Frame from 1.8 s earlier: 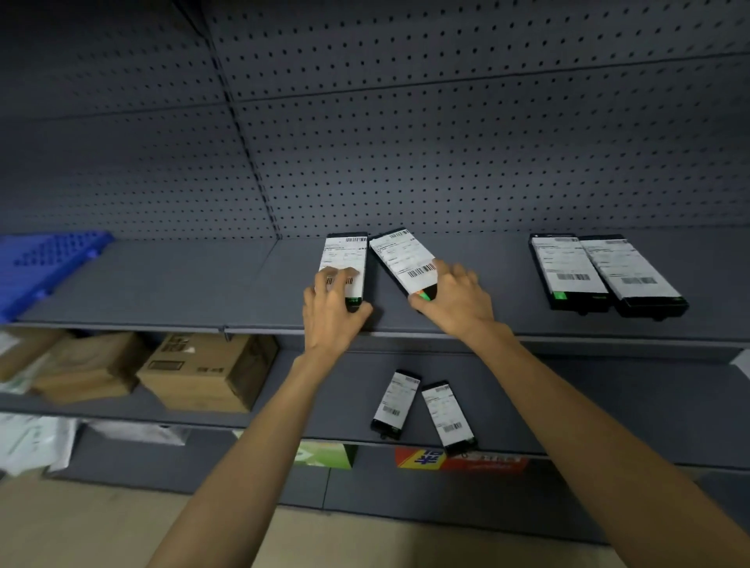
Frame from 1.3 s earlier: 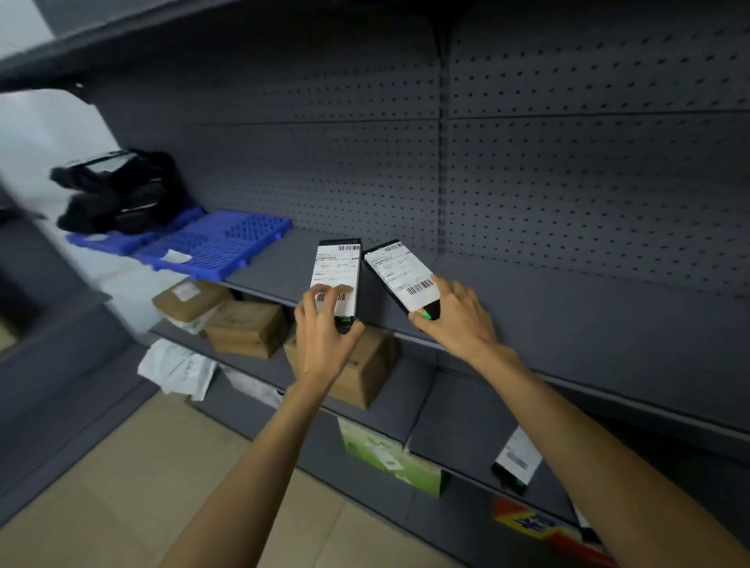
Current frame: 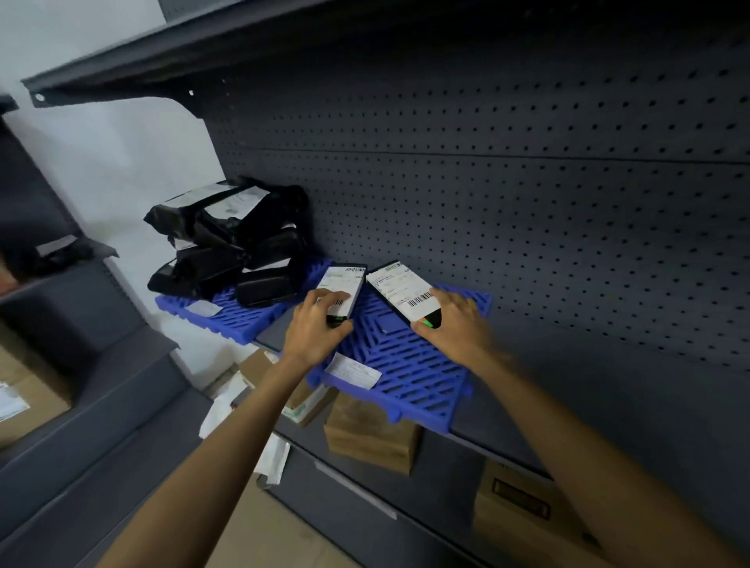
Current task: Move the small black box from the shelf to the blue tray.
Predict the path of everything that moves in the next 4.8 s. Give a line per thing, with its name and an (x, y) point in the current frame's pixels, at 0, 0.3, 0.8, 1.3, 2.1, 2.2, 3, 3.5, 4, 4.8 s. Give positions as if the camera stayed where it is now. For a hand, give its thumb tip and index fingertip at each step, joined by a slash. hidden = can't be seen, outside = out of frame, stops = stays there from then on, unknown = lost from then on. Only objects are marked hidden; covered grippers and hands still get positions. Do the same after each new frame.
small black box with white label: (340, 293) (366, 294) stops
small black box with white label: (405, 293) (422, 300) (440, 322) stops
left hand: (349, 322)/(346, 296) (363, 322)/(365, 296) (391, 325)/(406, 299) outside/(707, 534) unknown
right hand: (414, 319)/(436, 286) (424, 326)/(452, 300) (465, 366)/(494, 340) outside unknown

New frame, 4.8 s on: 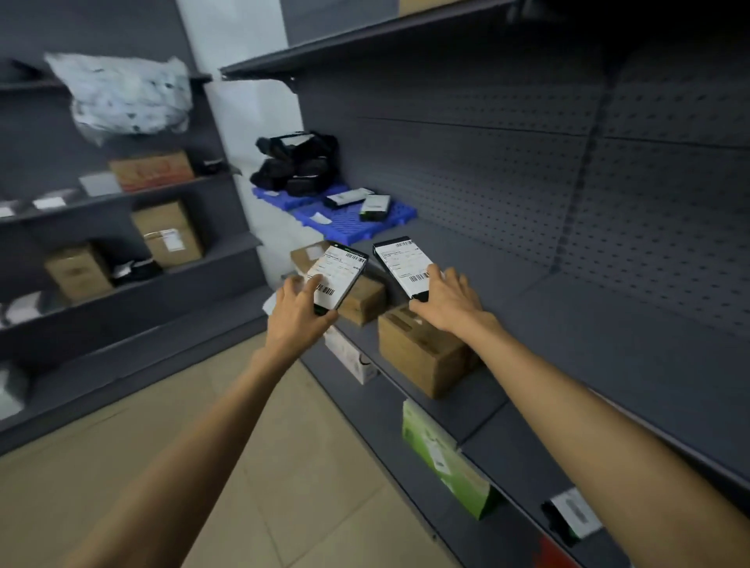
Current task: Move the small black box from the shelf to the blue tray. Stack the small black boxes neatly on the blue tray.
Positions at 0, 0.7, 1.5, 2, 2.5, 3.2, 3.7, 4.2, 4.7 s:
small black box with white label: (334, 276) (254, 212) (347, 181) (355, 179) stops
small black box with white label: (407, 267) (308, 195) (370, 190) (363, 192) stops
small black box with white label: (574, 514) (574, 514) (574, 514) (574, 514) (574, 514) (574, 514) (574, 514) (574, 514) (588, 502)
left hand: (336, 311)/(321, 278) (256, 233)/(244, 214) (341, 193)/(340, 181) (350, 195)/(355, 182) (345, 204)/(356, 190) (399, 348)/(425, 341) (485, 506)/(508, 511) (533, 538)/(554, 535) (582, 551)/(581, 502)
right hand: (410, 301)/(432, 268) (309, 215)/(325, 194) (357, 200)/(380, 191) (355, 206)/(378, 195) (365, 229)/(384, 222) (406, 445)/(445, 454) outside outside outside

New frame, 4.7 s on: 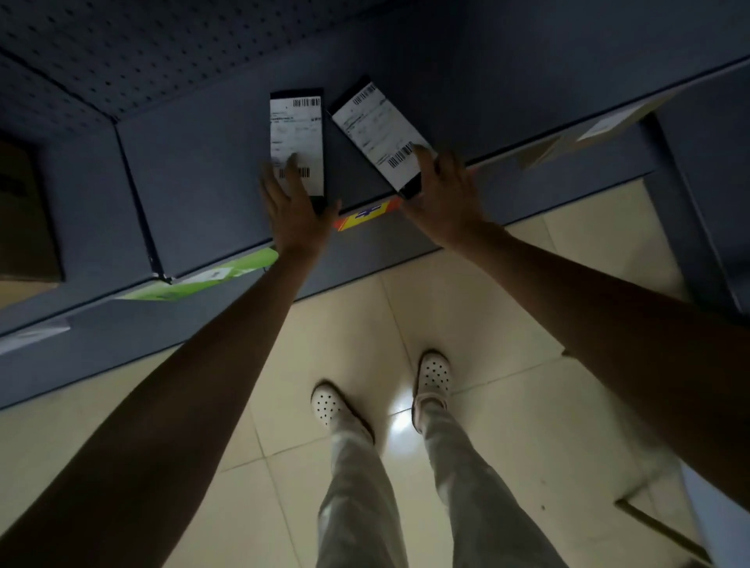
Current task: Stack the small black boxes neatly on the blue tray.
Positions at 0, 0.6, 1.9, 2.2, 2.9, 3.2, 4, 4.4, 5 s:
small black box with white label: (296, 146) (270, 179) hidden hidden hidden hidden hidden hidden hidden
small black box with white label: (382, 135) (355, 158) hidden hidden hidden hidden hidden hidden hidden
left hand: (338, 202)/(291, 159) (304, 229)/(252, 189) unknown
right hand: (401, 201)/(421, 147) (371, 214)/(386, 144) unknown

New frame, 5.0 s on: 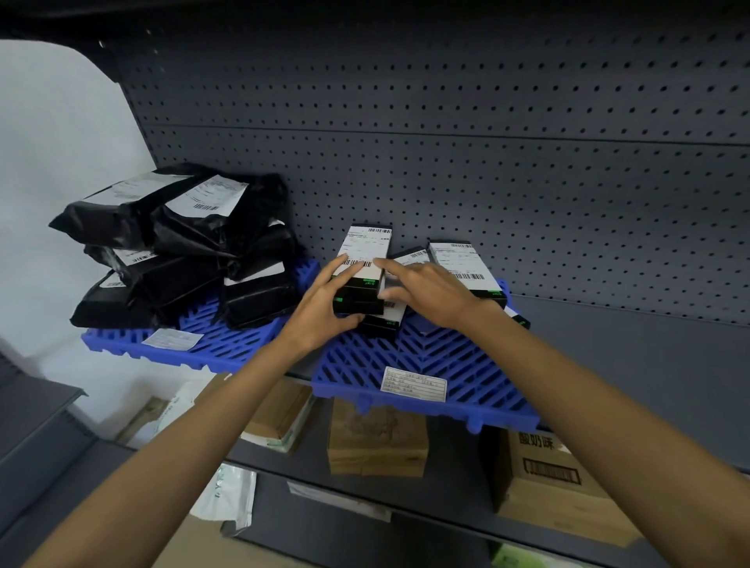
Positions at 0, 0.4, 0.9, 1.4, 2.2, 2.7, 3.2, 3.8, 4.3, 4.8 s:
small black box with white label: (511, 316) (511, 316) (511, 316) (511, 316) (511, 316) (522, 331) (510, 330) (474, 328) (456, 324) (442, 328)
small black box with white label: (357, 303) (377, 302) (357, 301) stops
small black box with white label: (411, 260) (411, 260) (457, 311) (464, 307) (471, 305) (518, 316) (521, 318) (495, 315) (479, 309) (450, 312)
small black box with white label: (465, 269) (468, 266) (474, 273) (477, 258) (475, 265) (512, 275) (503, 274) (482, 270) (468, 267) (462, 267)
left hand: (361, 316)/(360, 261) (394, 303)/(385, 268) (462, 280)/(449, 262) (470, 272)/(446, 263) (482, 294)/(449, 267) (529, 313)/(494, 274) (490, 341)/(502, 278) (428, 330)/(469, 273) (407, 319)/(462, 268) (427, 301)/(453, 265)
right hand: (380, 292)/(378, 254) (412, 278)/(409, 255) (490, 282)/(483, 265) (480, 269)/(465, 253) (471, 285)/(451, 265) (517, 293)/(492, 269) (514, 332)/(490, 272) (482, 333)/(474, 274) (463, 331)/(464, 271) (468, 316)/(474, 271)

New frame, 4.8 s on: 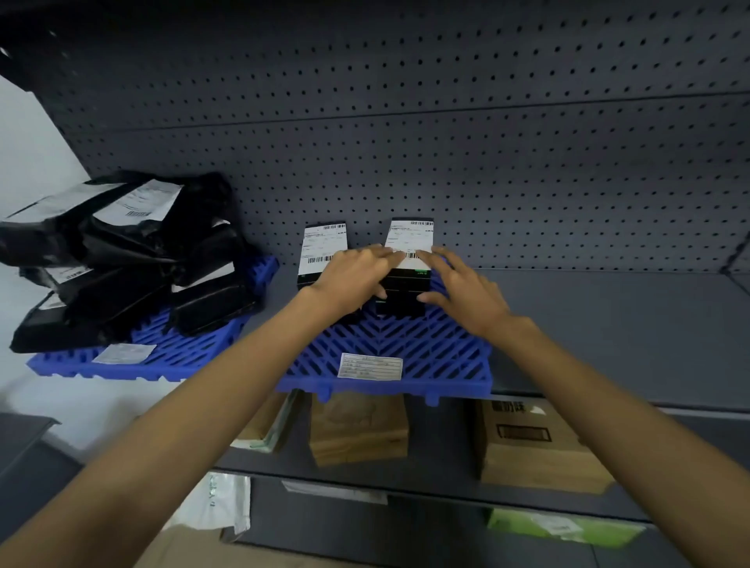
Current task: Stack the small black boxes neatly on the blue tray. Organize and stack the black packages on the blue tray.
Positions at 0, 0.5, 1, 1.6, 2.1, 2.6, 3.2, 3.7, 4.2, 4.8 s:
small black box with white label: (361, 282) (361, 282) (334, 315) (339, 310) (347, 308) (348, 308) (354, 309) hidden hidden hidden
small black box with white label: (312, 288) (342, 290) (339, 294) (341, 293) (352, 292) (356, 290) (363, 289) hidden hidden hidden
small black box with white label: (404, 292) (404, 292) (404, 292) (404, 292) (389, 294) (374, 296) (379, 294) hidden hidden hidden
small black box with white label: (322, 252) (326, 253) (331, 251) (346, 247) (349, 246) (350, 247) (358, 247) (353, 243) stops
black plastic package with white label: (56, 219) (56, 219) (56, 219) (56, 219) (56, 219) (56, 219) (56, 219) (56, 219) (68, 211) (84, 210)
black plastic package with white label: (141, 218) (141, 218) (141, 218) (141, 218) (141, 218) (141, 218) (141, 218) (141, 218) (158, 201) (166, 206)
left hand: (378, 284)/(400, 245) (347, 296)/(337, 241) (330, 327)/(331, 262) (318, 303)/(327, 254) (330, 310)/(335, 254) (335, 300)/(326, 252) (342, 292)/(332, 247) (154, 265)/(160, 218) (63, 248)/(31, 204) (83, 237)/(63, 218)
right hand: (419, 294)/(421, 248) (362, 293)/(362, 252) (349, 298)/(340, 257) (347, 298)/(328, 252) (362, 278)/(343, 250) (372, 279)/(385, 239) (388, 311)/(389, 249) (205, 236)/(202, 194) (74, 251)/(69, 199) (142, 244)/(101, 209)

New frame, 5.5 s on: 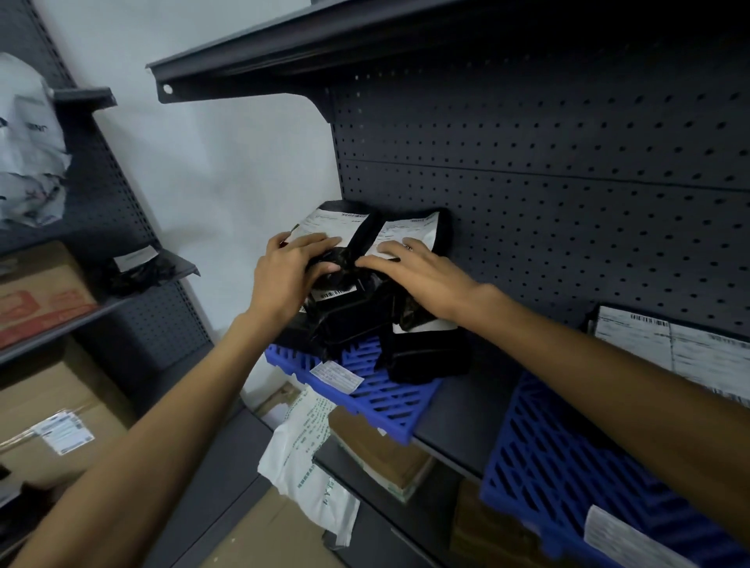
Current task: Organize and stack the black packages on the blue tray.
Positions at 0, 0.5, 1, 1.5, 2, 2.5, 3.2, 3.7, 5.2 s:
black plastic package with white label: (325, 234) (342, 245) (336, 248) (308, 250) (313, 247) (293, 242) (300, 246) stops
black plastic package with white label: (402, 244) (421, 243) (431, 247) (431, 247) (431, 247) (420, 255) (423, 245) (421, 268) (438, 261)
left hand: (338, 262)/(336, 235) (382, 295)/(359, 250) (327, 311)/(316, 246) (287, 299)/(267, 251) (279, 295)/(265, 249) (326, 272)/(335, 233) (423, 306)/(427, 258) (423, 366)/(406, 281) (368, 336)/(384, 268)
right hand: (420, 283)/(358, 253) (475, 269)/(410, 241) (370, 307)/(333, 238) (322, 307)/(293, 244) (309, 297)/(284, 243) (362, 249)/(372, 215) (443, 286)/(451, 241) (431, 357)/(441, 262) (411, 349)/(420, 261)

